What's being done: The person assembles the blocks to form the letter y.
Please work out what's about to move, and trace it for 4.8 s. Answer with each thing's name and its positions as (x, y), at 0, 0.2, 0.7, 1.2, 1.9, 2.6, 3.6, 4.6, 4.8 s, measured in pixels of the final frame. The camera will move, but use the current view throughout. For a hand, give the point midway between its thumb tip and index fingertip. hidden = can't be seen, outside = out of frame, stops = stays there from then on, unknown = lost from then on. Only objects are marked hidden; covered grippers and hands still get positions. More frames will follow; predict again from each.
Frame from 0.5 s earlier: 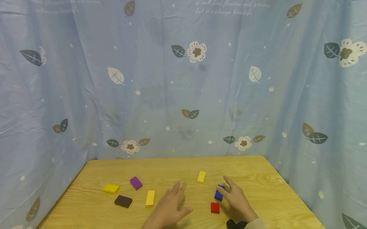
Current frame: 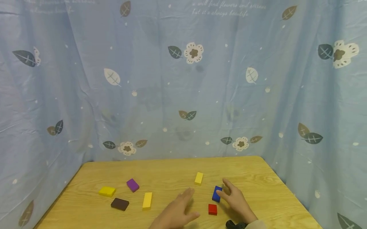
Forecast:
left hand: (197, 202) (203, 206) (210, 207) (213, 206) (214, 208) stops
right hand: (221, 185) (221, 186) (220, 188) (220, 189) (218, 190) stops

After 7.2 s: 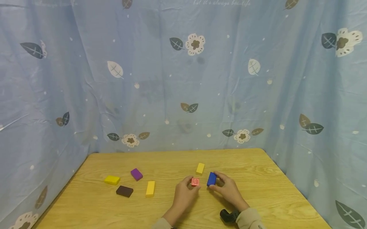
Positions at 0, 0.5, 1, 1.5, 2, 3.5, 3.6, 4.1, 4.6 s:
blue rectangular block: (212, 179) (205, 179) (200, 177) (199, 176) stops
right hand: (213, 179) (206, 179) (201, 176) (199, 176) (198, 177) (198, 177) (198, 177) (198, 176) (199, 174)

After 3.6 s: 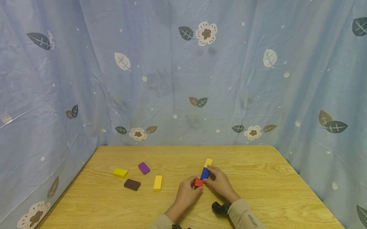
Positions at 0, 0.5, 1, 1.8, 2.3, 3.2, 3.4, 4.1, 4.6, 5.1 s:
left hand: (201, 184) (201, 183) (203, 183) (205, 182) (204, 182) (205, 183) (205, 183) (205, 182) (200, 178) (174, 174)

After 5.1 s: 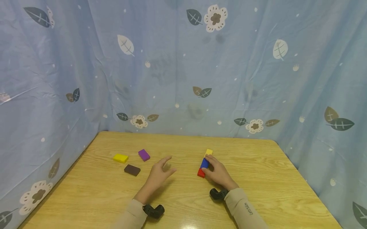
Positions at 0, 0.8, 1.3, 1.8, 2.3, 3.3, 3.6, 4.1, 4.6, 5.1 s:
light yellow rectangular block: (158, 170) (158, 170) (158, 170) (159, 170) (161, 166) (178, 165) (182, 165) (185, 164) (190, 165) (191, 166)
left hand: (174, 163) (161, 166) (160, 170) (160, 171) (162, 166) (179, 166) (183, 165) (187, 165) (192, 165) (193, 165)

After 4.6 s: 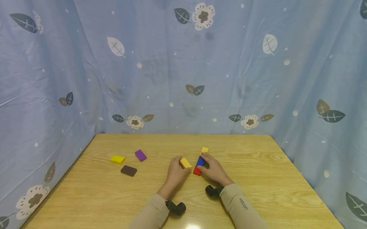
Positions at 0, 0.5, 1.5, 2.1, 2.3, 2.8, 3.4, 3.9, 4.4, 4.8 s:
left hand: (187, 163) (188, 164) (186, 163) (188, 166) (188, 167) (188, 166) (182, 164) (162, 156) (142, 153) (138, 152)

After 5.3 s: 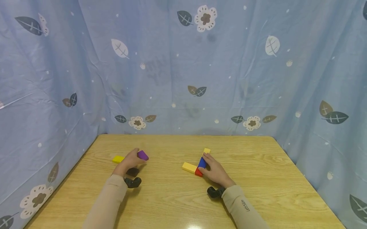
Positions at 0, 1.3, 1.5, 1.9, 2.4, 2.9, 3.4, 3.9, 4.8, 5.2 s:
purple rectangular block: (143, 155) (155, 147) (159, 147) (164, 152) (174, 158) (176, 160) stops
left hand: (143, 156) (154, 147) (158, 147) (163, 151) (173, 157) (176, 160) (178, 160) stops

